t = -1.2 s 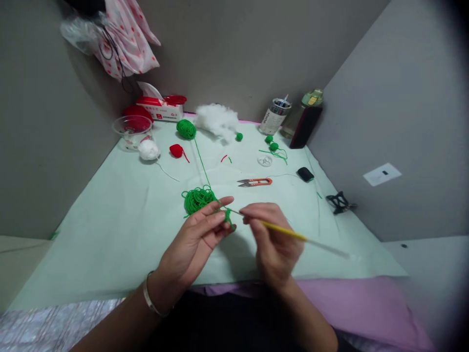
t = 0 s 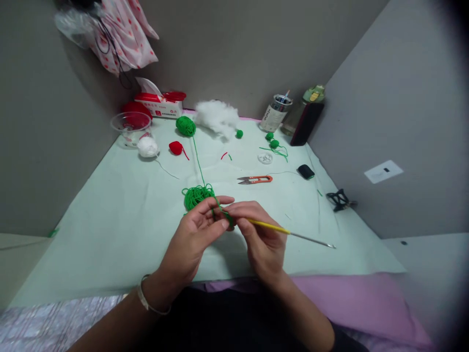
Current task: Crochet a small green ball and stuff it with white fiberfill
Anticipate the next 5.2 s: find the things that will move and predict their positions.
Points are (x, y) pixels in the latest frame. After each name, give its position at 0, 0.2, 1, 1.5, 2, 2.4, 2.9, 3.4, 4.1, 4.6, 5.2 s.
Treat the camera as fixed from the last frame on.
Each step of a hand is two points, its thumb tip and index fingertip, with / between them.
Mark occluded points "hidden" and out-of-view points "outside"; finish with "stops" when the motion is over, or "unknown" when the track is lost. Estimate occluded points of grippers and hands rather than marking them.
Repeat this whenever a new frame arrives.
yellow-handled crochet hook: (268, 226) (249, 256) (272, 240) (269, 227) (281, 212) (270, 211) (274, 204) (270, 206) hidden hidden (264, 241)
small green crochet piece: (229, 221) (229, 220) (226, 216) (226, 218) (222, 214) (228, 217) (218, 215) (225, 219) hidden hidden (230, 231)
loose green yarn bundle: (199, 198) (199, 198) (199, 198) (199, 198) (199, 198) (199, 198) (199, 198) (199, 198) (215, 170) (208, 156) (208, 156)
left hand: (233, 217)/(232, 200) (230, 211)/(228, 196) (228, 212)/(226, 192) (231, 217)/(230, 197) (223, 208)/(224, 199) (228, 214)/(227, 201) (221, 213)/(226, 200) (230, 219)/(226, 213) unknown
right hand: (238, 216)/(227, 215) (230, 224)/(222, 214) (240, 223)/(227, 218) (241, 215)/(228, 215) (251, 210)/(242, 209) (245, 208)/(237, 208) (253, 202)/(245, 206) (244, 206)/(236, 209) (218, 160)/(204, 159) (220, 169)/(200, 150) (233, 229)/(227, 218)

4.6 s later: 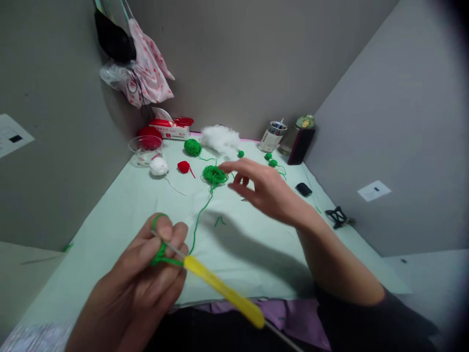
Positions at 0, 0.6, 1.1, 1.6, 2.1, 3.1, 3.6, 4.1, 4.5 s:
yellow-handled crochet hook: hidden (269, 254) (282, 228) (281, 233) (280, 238) (282, 233) (286, 245) (285, 250) (280, 253)
small green crochet piece: hidden (239, 246) (240, 241) (236, 239) (238, 238) (237, 236) (236, 236) (234, 234) (232, 235)
right hand: (229, 190)/(213, 174) (241, 244)/(237, 234) (260, 227)/(250, 231) unknown

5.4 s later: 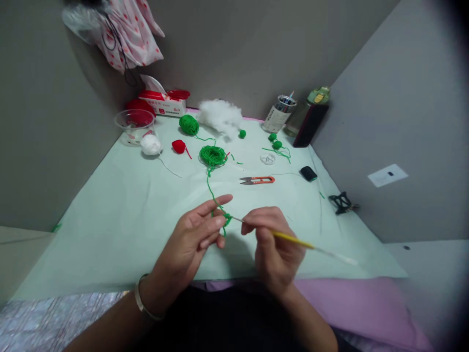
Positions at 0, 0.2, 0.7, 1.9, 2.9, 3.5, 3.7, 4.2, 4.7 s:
yellow-handled crochet hook: (291, 239) (287, 225) (285, 225) (289, 234) (278, 220) (271, 251) (284, 222) (277, 213) (265, 204)
small green crochet piece: (227, 219) (231, 223) (229, 224) (226, 217) (233, 220) (228, 223) (229, 219) (234, 220) (235, 226)
left hand: (234, 218)/(235, 200) (234, 220)/(235, 201) (241, 228)/(237, 195) (234, 215)/(237, 202) (240, 221)/(238, 201) (235, 215)/(236, 197) (235, 216)/(235, 197) (237, 221)/(232, 195) (238, 223)/(238, 202)
right hand: (253, 225)/(241, 221) (257, 218)/(245, 221) (256, 220)/(244, 223) (250, 222)/(239, 219) (251, 213)/(241, 214) (242, 223)/(230, 221) (254, 214)/(243, 216) (254, 209)/(243, 214) (259, 202)/(252, 214)

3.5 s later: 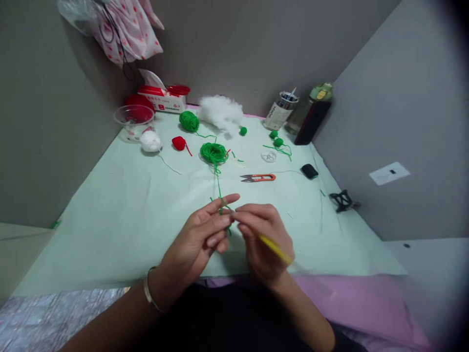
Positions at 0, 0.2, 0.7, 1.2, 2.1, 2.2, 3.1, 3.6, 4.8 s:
yellow-handled crochet hook: (274, 248) (288, 219) (280, 211) (269, 202) (295, 248) (292, 258) (267, 270) (275, 237) (282, 209)
left hand: (238, 212)/(238, 195) (237, 213)/(237, 194) (240, 219)/(234, 192) (240, 220)/(241, 200) (234, 218)/(229, 194) (234, 218)/(228, 195) (238, 219)/(236, 197) (240, 217)/(235, 194) (235, 216)/(237, 200)
right hand: (244, 221)/(233, 218) (256, 212)/(246, 213) (257, 206)/(246, 212) (263, 199)/(254, 211) (254, 232)/(240, 231) (252, 237)/(238, 233) (240, 232)/(229, 225) (241, 221)/(231, 216) (267, 204)/(252, 213)

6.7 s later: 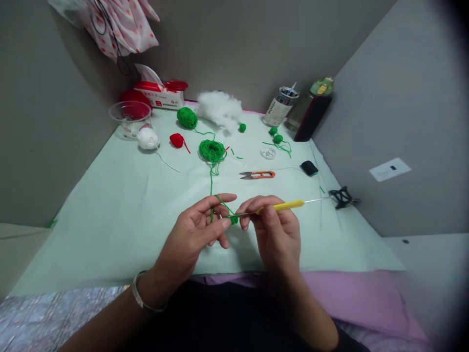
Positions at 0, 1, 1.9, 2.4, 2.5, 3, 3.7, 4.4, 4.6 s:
yellow-handled crochet hook: (283, 206) (284, 224) (284, 206) (284, 252) (274, 265) (278, 228) (280, 215) (293, 234) (298, 248)
left hand: (234, 218)/(236, 199) (241, 217)/(238, 193) (231, 215)/(232, 199) (231, 217)/(226, 193) (233, 217)/(227, 191) (240, 219)/(240, 198) (237, 215)/(235, 197) (232, 215)/(231, 195) (232, 217)/(231, 196)
right hand: (265, 204)/(249, 211) (246, 215)/(233, 212) (265, 204)/(248, 210) (246, 232)/(230, 227) (239, 231)/(227, 224) (249, 213)/(236, 213) (249, 208)/(239, 209) (256, 223)/(239, 221) (254, 229)/(238, 223)

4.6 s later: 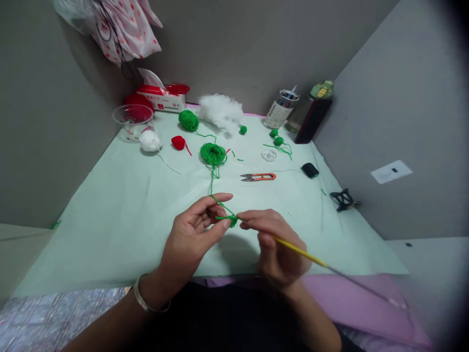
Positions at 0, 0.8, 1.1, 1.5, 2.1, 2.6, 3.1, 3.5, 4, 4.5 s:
yellow-handled crochet hook: (298, 250) (288, 258) (288, 250) (294, 220) (294, 220) (281, 214) (291, 220) (272, 255) (259, 259) (281, 217)
small green crochet piece: (234, 221) (231, 221) (232, 219) (230, 219) (226, 211) (234, 219) (231, 220) (234, 220) stops
right hand: (255, 232)/(239, 226) (251, 236)/(235, 231) (246, 231)/(232, 227) (261, 215)/(247, 216) (261, 212)/(247, 212) (255, 210)/(243, 211) (264, 215)/(247, 218) (243, 226)/(230, 220) (239, 225)/(228, 218) (253, 211)/(242, 211)

